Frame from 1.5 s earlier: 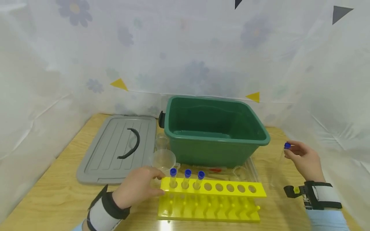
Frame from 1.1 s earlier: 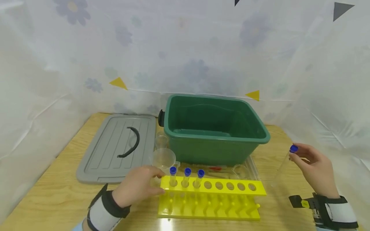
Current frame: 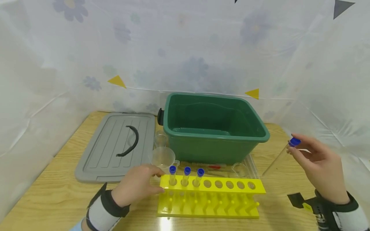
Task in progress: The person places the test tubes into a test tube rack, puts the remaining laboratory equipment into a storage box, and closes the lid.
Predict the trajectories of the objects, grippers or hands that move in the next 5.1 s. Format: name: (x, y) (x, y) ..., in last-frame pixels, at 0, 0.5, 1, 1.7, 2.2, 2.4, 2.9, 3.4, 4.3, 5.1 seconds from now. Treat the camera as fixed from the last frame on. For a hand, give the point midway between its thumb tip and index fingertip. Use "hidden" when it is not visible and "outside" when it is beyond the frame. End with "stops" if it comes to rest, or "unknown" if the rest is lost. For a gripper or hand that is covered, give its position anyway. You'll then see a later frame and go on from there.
clear test tube with blue cap: (279, 158) (254, 161) (239, 162) (223, 166) (218, 170) (214, 173) (211, 178) (209, 180) stops
right hand: (292, 143) (266, 147) (248, 146) (231, 151) (225, 155) (222, 157) (216, 164) (213, 168) (237, 160) (256, 148)

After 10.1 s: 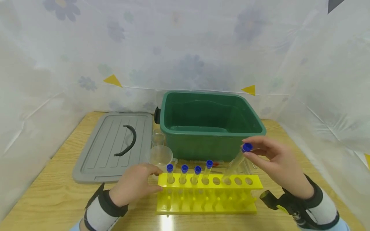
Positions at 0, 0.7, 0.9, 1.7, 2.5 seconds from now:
clear test tube with blue cap: (234, 165) (225, 169) (223, 171) (219, 177) (216, 181)
right hand: (245, 149) (233, 153) (230, 156) (224, 166) (221, 170)

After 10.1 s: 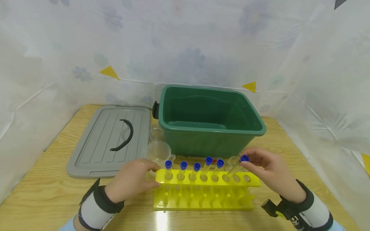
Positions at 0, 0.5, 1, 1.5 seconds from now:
right hand: (242, 161) (238, 164) (235, 166) (233, 167)

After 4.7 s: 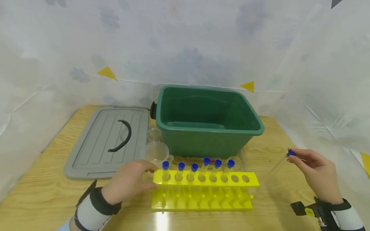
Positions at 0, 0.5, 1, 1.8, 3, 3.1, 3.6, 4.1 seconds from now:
clear test tube with blue cap: (277, 167) (280, 166) (283, 166) (276, 163) (253, 162) (251, 164) (244, 168) (240, 171)
right hand: (292, 154) (301, 153) (308, 152) (300, 151) (271, 154) (268, 154) (258, 157) (253, 161)

